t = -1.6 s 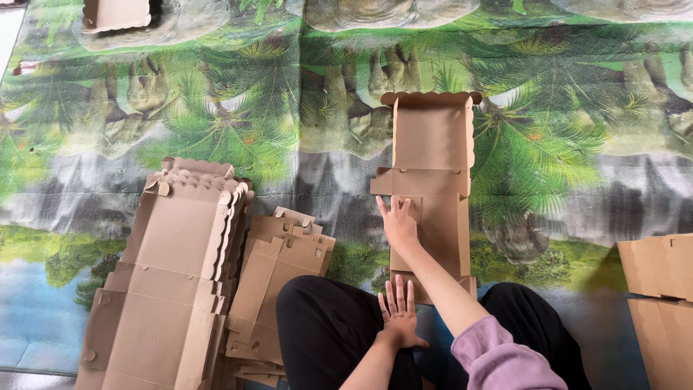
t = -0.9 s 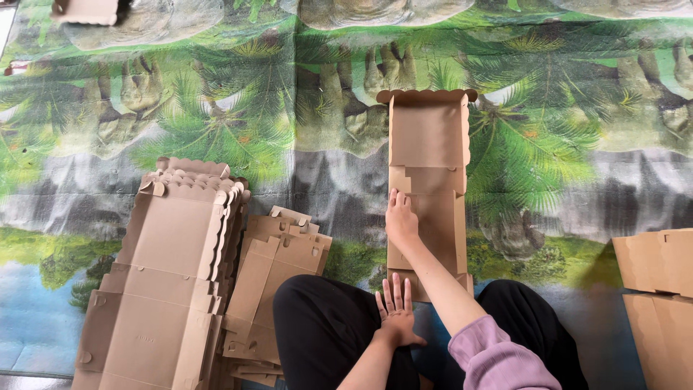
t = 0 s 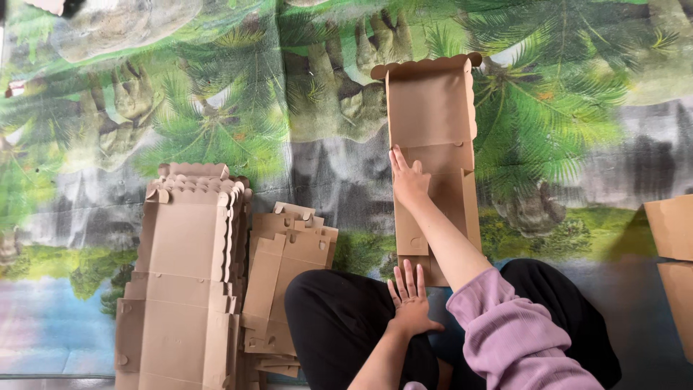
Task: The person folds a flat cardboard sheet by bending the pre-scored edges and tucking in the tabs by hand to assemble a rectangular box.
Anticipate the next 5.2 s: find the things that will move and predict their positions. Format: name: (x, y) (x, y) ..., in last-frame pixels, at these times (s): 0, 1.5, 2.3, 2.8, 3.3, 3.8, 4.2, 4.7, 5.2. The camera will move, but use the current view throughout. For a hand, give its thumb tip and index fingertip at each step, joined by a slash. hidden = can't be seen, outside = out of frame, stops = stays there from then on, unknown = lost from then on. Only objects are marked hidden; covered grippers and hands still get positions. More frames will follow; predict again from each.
brown cardboard box with scalloped lid: (435, 173) (434, 173) (434, 180) (433, 176) (434, 173) (433, 179) (433, 187) stops
left hand: (446, 329)/(418, 267) (444, 331)/(418, 267) (444, 318)/(422, 278) (444, 333)/(419, 274) (444, 332)/(418, 268) (443, 334)/(417, 269) (454, 329)/(419, 272) (419, 268)/(398, 258) (409, 262)/(407, 262)
right hand: (398, 173)/(392, 151) (402, 187)/(393, 159) (412, 273)/(400, 247) (418, 255)/(399, 216) (410, 211)/(401, 178) (424, 268)/(424, 243) (420, 283)/(423, 256) (424, 295)/(441, 259) (418, 298)/(422, 292)

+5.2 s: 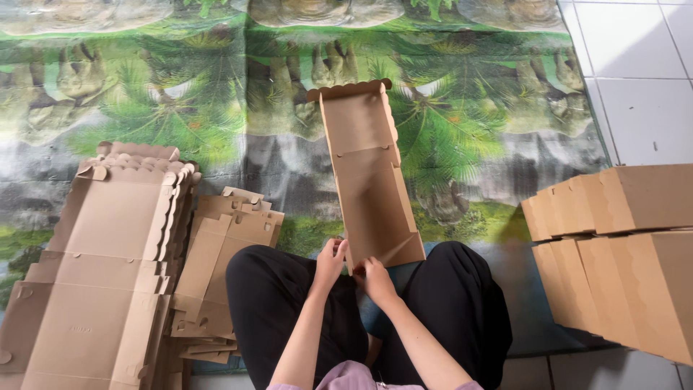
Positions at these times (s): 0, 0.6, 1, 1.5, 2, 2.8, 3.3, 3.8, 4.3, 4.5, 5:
left hand: (346, 241)/(345, 244) (344, 235)/(344, 235) (354, 240)/(345, 234) (339, 234)/(339, 235) (342, 243)/(341, 243) (349, 245)/(345, 242) (351, 247)/(348, 245) (350, 255)/(345, 255) (355, 254)/(351, 253) (353, 252)/(348, 254) (349, 253)/(346, 253)
right hand: (353, 278)/(357, 273) (350, 275)/(355, 269) (351, 272)/(357, 271) (354, 276)/(354, 272) (358, 255)/(361, 256) (356, 245)/(355, 245) (354, 248)/(353, 248) (352, 256)/(354, 249) (356, 252)/(348, 246) (360, 251)/(351, 246) (350, 255)/(345, 246)

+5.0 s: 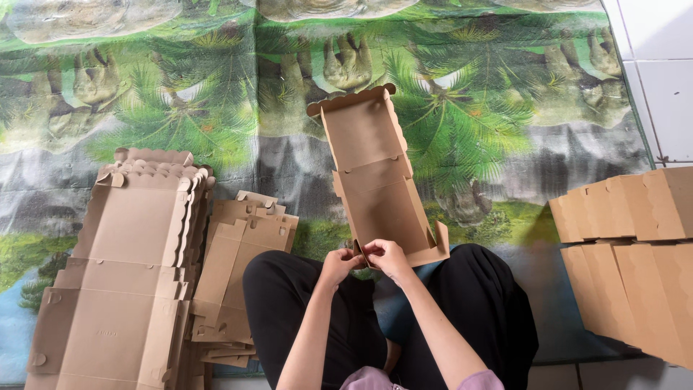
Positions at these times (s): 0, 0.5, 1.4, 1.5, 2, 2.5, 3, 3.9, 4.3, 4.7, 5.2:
left hand: (365, 257)/(362, 257) (370, 255)/(365, 256) (352, 259)/(351, 255) (335, 255)/(336, 249) (397, 290)/(388, 253) (402, 272)/(400, 272) (393, 281)/(394, 280) (392, 256)/(388, 255) (393, 260)/(393, 253) stops
right hand: (366, 260)/(361, 250) (369, 255)/(366, 247) (412, 243)/(423, 238) (416, 248)/(422, 249) (409, 246)/(409, 244) (405, 245)/(412, 235) (410, 241)/(417, 235) (388, 256)/(404, 241) (389, 255)/(404, 243) (393, 252)/(408, 244) (390, 256)/(402, 247)

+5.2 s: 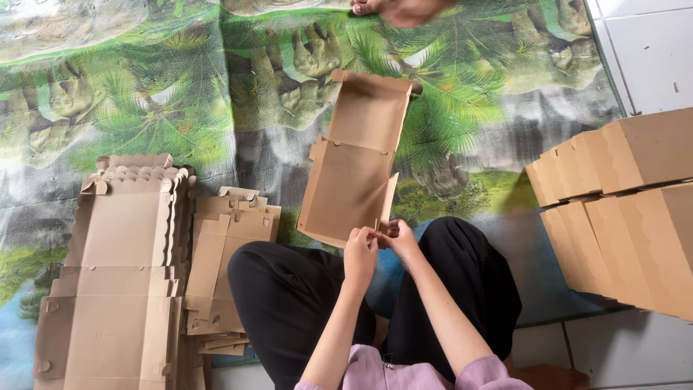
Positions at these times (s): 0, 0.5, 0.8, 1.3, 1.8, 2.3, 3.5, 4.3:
left hand: (375, 241)/(374, 234) (367, 240)/(368, 237) (366, 239)/(367, 236) (379, 240)/(377, 231) (382, 240)/(378, 233) (378, 242)/(375, 232) (376, 242)/(373, 233) (327, 238)/(304, 221)
right hand: (371, 234)/(384, 226) (372, 238)/(383, 230) (371, 238)/(383, 230) (378, 232)/(393, 229) (388, 233)/(394, 231) (379, 236)/(394, 232) (382, 240)/(388, 248) (387, 235)/(393, 241)

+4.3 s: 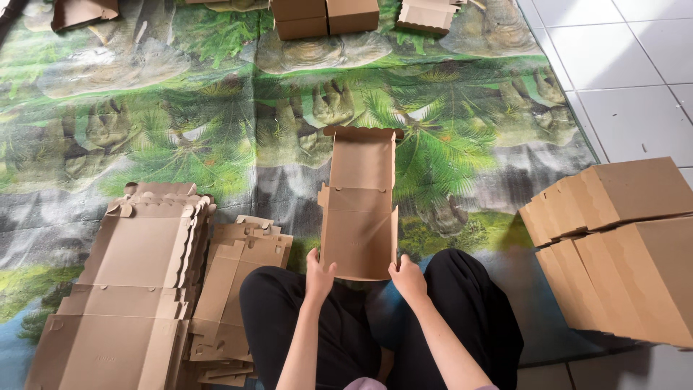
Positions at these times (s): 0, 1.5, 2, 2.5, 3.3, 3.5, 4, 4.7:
brown cardboard box with scalloped lid: (361, 203) (367, 216) (367, 218) (369, 219) (370, 228) stops
left hand: (336, 267)/(315, 250) (341, 238)/(333, 235) (337, 247)/(337, 242) (336, 238)/(337, 243) (334, 242)/(333, 249) (336, 242)/(336, 246) (335, 236)/(331, 237) (333, 238)/(332, 241)
right hand: (393, 266)/(399, 273) (383, 263)/(376, 257) (314, 217)/(333, 203) (344, 215)/(347, 215) (341, 234)/(340, 236) (338, 236)/(340, 234) (338, 242)/(343, 240) (336, 231)/(340, 234)

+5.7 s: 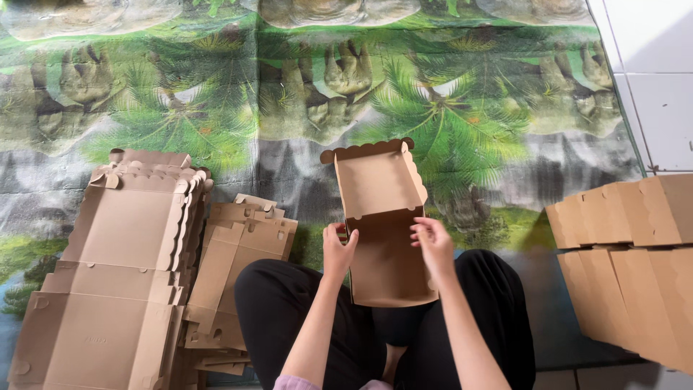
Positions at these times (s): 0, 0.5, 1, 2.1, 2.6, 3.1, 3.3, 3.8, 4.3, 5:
brown cardboard box with scalloped lid: (384, 222) (386, 217) (384, 214) (379, 227) (380, 231) (381, 229) (381, 228) (387, 227) (395, 214) (430, 188)
left hand: (357, 231)/(344, 228) (345, 220)/(340, 219) (419, 217)/(408, 214) (416, 243)/(414, 240) (417, 243)/(412, 241) (406, 238)/(402, 241) (407, 237)/(403, 240) (413, 240)/(408, 235) (333, 250)/(329, 245) (332, 254)/(325, 244)
right hand: (419, 227)/(416, 220) (434, 232)/(438, 225) (426, 224)/(429, 219) (416, 234)/(421, 229) (417, 242)/(420, 241) (412, 235)/(422, 240) (416, 237)/(423, 244) (424, 238)/(421, 250) (421, 232)/(426, 243) (428, 230)/(441, 217)

